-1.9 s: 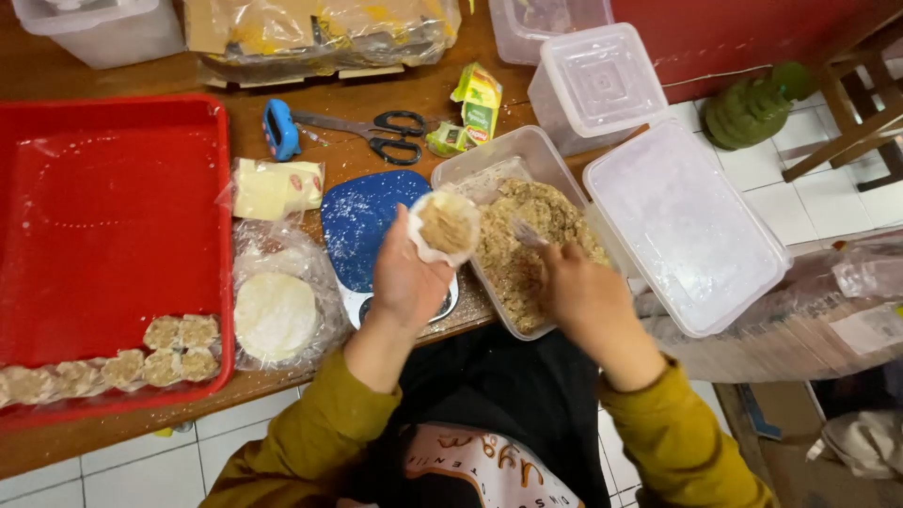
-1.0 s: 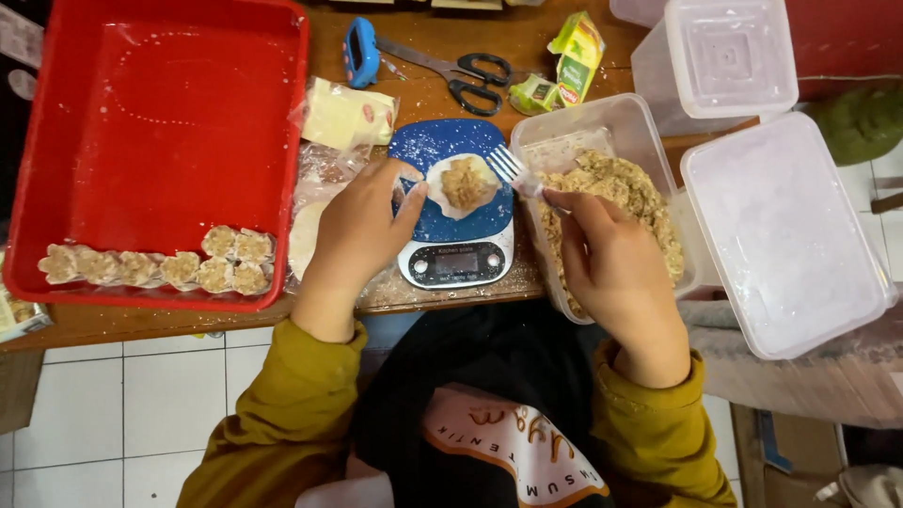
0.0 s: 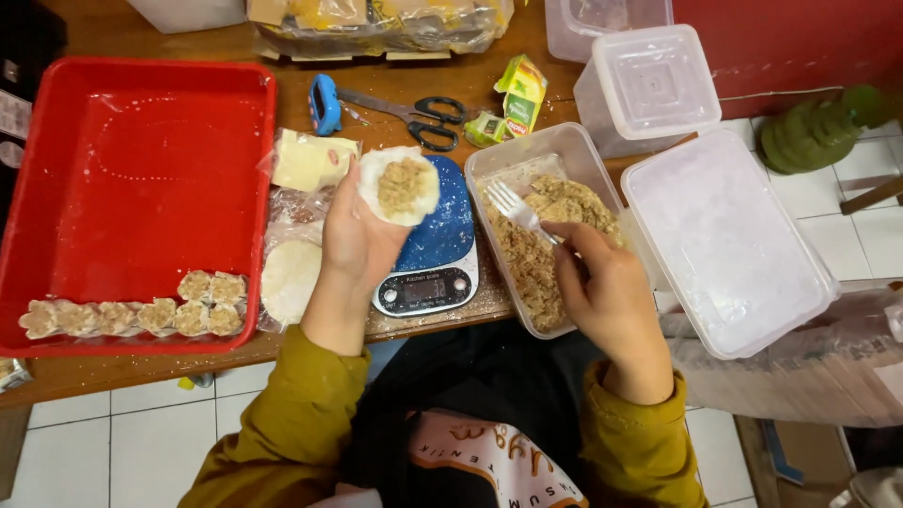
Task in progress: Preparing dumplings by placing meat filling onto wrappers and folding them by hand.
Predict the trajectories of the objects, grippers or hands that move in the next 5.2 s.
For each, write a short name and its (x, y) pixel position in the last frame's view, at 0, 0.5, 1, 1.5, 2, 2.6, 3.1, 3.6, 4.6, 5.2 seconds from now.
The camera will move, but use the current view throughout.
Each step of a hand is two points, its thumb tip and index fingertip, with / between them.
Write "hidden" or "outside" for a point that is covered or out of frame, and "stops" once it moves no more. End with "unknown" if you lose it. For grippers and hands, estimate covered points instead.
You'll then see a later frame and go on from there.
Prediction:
metal fork: (533, 226) (538, 217) (552, 212) (551, 234) (582, 255) (550, 222) (546, 226) (570, 264) (670, 304) (670, 304)
dumpling wrapper with meat filling: (399, 186) (482, 207) (489, 222) (463, 210) (431, 199) (424, 209) (424, 209) (424, 209) (462, 194) (495, 218)
left hand: (357, 157)/(393, 150) (445, 183)/(489, 169) (452, 199)/(492, 191) (419, 190)/(463, 178) (400, 176)/(411, 167) (384, 197)/(380, 172) (385, 238)/(386, 204) (389, 217)/(389, 215) (421, 158)/(446, 142) (520, 243)/(515, 181)
right hand: (559, 253)/(548, 234) (560, 256)/(545, 229) (581, 255)/(566, 239) (571, 273)/(559, 248) (612, 288)/(599, 270) (580, 253)/(569, 233) (578, 254)/(564, 236) (595, 293)/(587, 277) (542, 223)/(520, 187) (573, 208)/(580, 146)

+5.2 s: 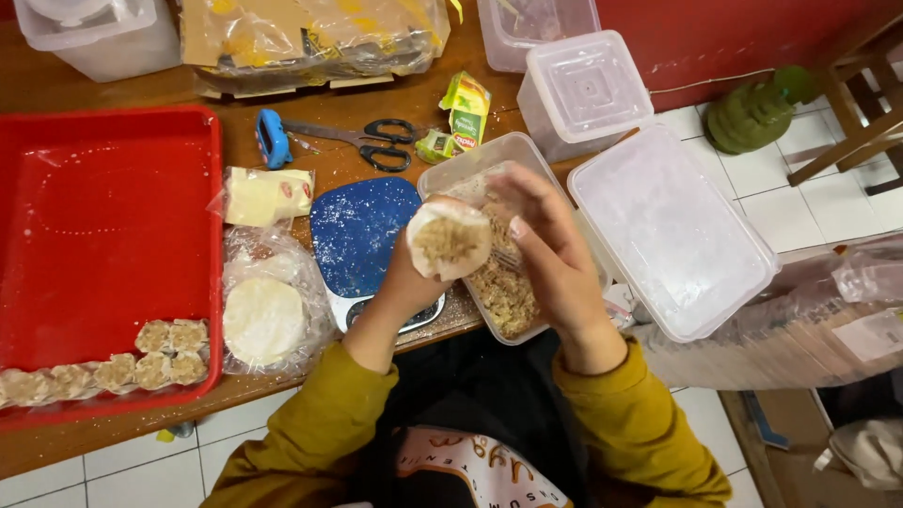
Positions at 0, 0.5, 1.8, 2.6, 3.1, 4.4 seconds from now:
dumpling wrapper with meat filling: (449, 238) (481, 262) (489, 271) (489, 264) (481, 266) (452, 258)
left hand: (475, 261)/(463, 201) (500, 295)/(519, 200) (535, 302)/(538, 233) (532, 306)/(542, 233) (520, 305)/(531, 230) (500, 267)/(505, 231)
right hand: (512, 224)/(512, 165) (519, 264)/(509, 248) (520, 287)/(516, 274) (517, 283)/(514, 260) (514, 287)/(510, 271) (543, 273)/(539, 254)

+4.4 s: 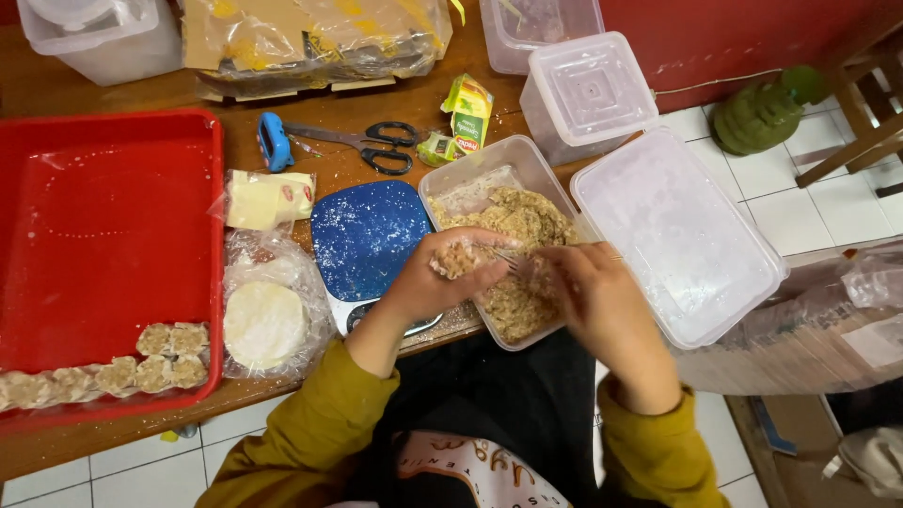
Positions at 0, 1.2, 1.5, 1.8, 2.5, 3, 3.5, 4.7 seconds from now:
metal fork: (525, 264) (576, 265) (577, 248) (557, 273) (533, 267) (549, 263) (544, 271) (574, 287)
dumpling wrapper with meat filling: (453, 260) (463, 250) (464, 248) (472, 250) (486, 249) (490, 244) (473, 237) (103, 344)
left hand: (501, 270)/(508, 233) (509, 261)/(488, 256) (511, 267)/(483, 257) (507, 276)/(498, 258) (519, 277)/(506, 260) (502, 265)/(504, 253) (510, 258)/(488, 235) (116, 360)/(104, 319)
right hand: (546, 275)/(541, 256) (635, 295)/(606, 281) (635, 283)/(610, 265) (608, 298)/(583, 282) (584, 292)/(558, 275) (595, 288)/(571, 271) (582, 286)/(573, 280) (245, 362)/(250, 338)

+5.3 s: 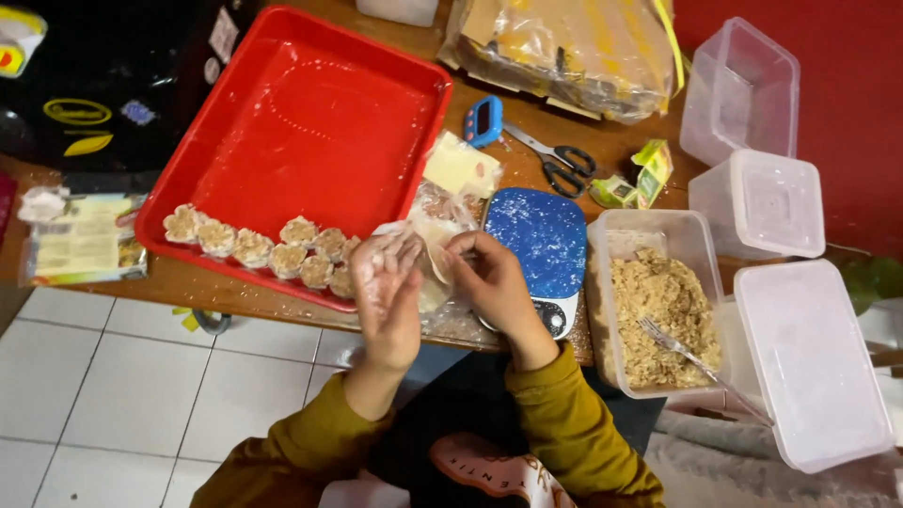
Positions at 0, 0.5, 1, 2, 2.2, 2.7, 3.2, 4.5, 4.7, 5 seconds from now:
metal fork: (698, 364) (698, 364) (698, 364) (678, 342) (670, 338) (670, 341) (696, 320) (636, 289) (623, 304) (646, 339)
dumpling wrapper with meat filling: (435, 257) (426, 256) (511, 226) (638, 282) (628, 271) (609, 258) (587, 264) (589, 294) stops
left hand: (419, 269)/(387, 236) (386, 284)/(359, 257) (393, 275)/(385, 258) (626, 253)/(639, 252) (613, 243)/(627, 239) (595, 224)/(612, 221) (572, 234)/(588, 226) (576, 262)/(595, 265) stops
right hand: (445, 258)/(444, 255) (432, 267)/(432, 264) (560, 207)/(541, 202) (683, 343)/(701, 348) (689, 344)/(708, 357) (707, 363)/(712, 361) (753, 359)/(740, 351) (660, 312)/(648, 300) (650, 337)/(642, 318) (675, 361)/(660, 337)

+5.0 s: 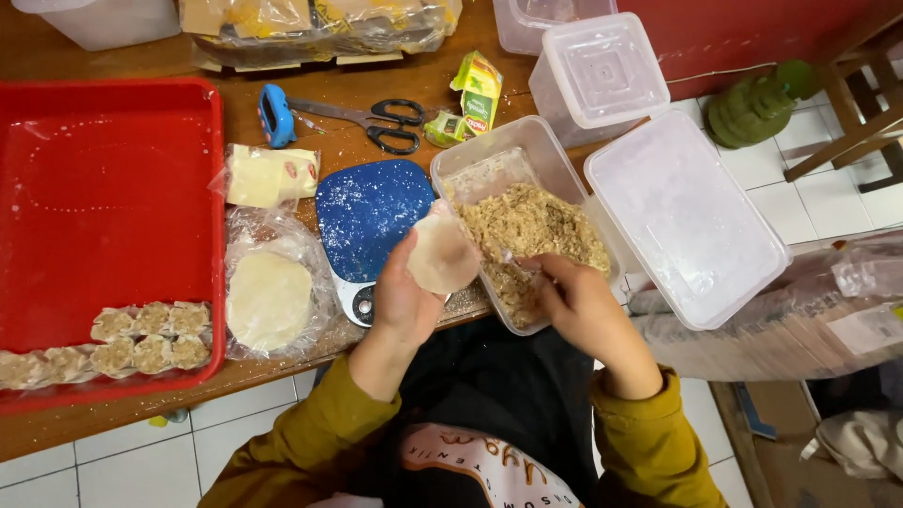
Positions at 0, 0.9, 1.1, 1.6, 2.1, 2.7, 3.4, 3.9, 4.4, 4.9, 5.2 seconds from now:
metal fork: (522, 270) (546, 236) (544, 242) (542, 228) (530, 251) (516, 248) (562, 245) (553, 220) (544, 226) (513, 261) (515, 270)
dumpling wrapper with meat filling: (443, 253) (523, 219) (515, 206) (498, 201) (466, 206) (442, 200) (454, 198) (468, 199) (443, 184) (450, 184) (455, 186)
left hand: (408, 232)/(438, 219) (482, 187)/(522, 170) (471, 177)/(516, 160) (450, 183)/(496, 162) (419, 191)/(467, 173) (393, 190)/(432, 166) (411, 176)/(452, 155) (424, 185)/(464, 164) (398, 168)/(438, 146) (408, 164)/(444, 148) (417, 165)/(449, 151)
right hand: (542, 285)/(524, 266) (563, 268)/(566, 269) (560, 270)/(565, 272) (567, 265)/(555, 245) (572, 282)/(553, 267) (551, 276)/(539, 274) (598, 266)/(580, 249) (595, 257)/(576, 241) (586, 255)/(568, 243) (552, 286)/(541, 282) (547, 297)/(537, 287)

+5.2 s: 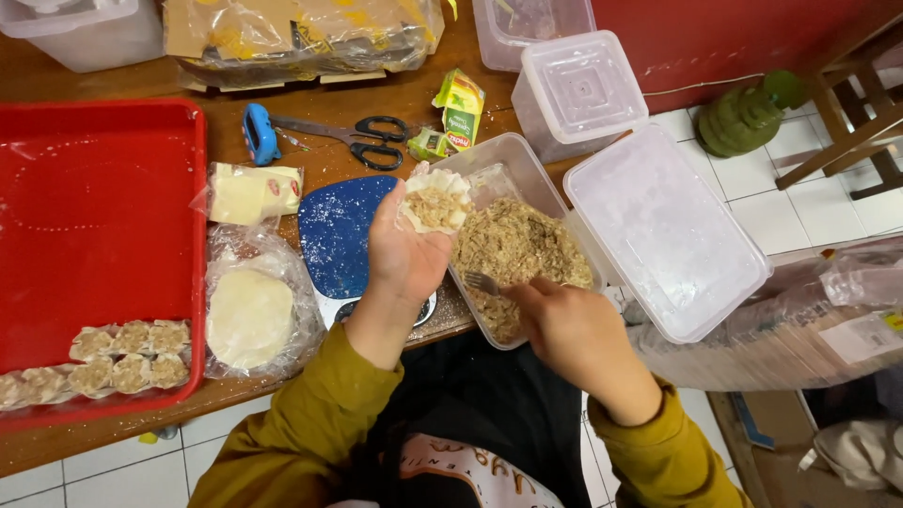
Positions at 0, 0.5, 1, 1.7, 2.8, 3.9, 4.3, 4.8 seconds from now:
metal fork: (495, 286) (541, 238) (544, 248) (523, 291) (554, 258) (496, 244) (434, 235) (436, 252)
dumpling wrapper with meat filling: (436, 203) (453, 211) (431, 204) (434, 203) (449, 209) (418, 236) (375, 236) (352, 245)
left hand: (397, 183)/(430, 168) (419, 192)/(455, 177) (391, 189)/(431, 171) (391, 185)/(433, 170) (412, 190)/(449, 175) (377, 215)/(421, 207) (343, 211)/(343, 189) (310, 242)/(307, 211)
right hand: (526, 314)/(517, 303) (564, 263)/(556, 249) (568, 270)/(559, 261) (553, 306)/(544, 294) (583, 274)/(569, 258) (532, 261)/(518, 262) (482, 260)/(467, 256) (461, 268)/(452, 252)

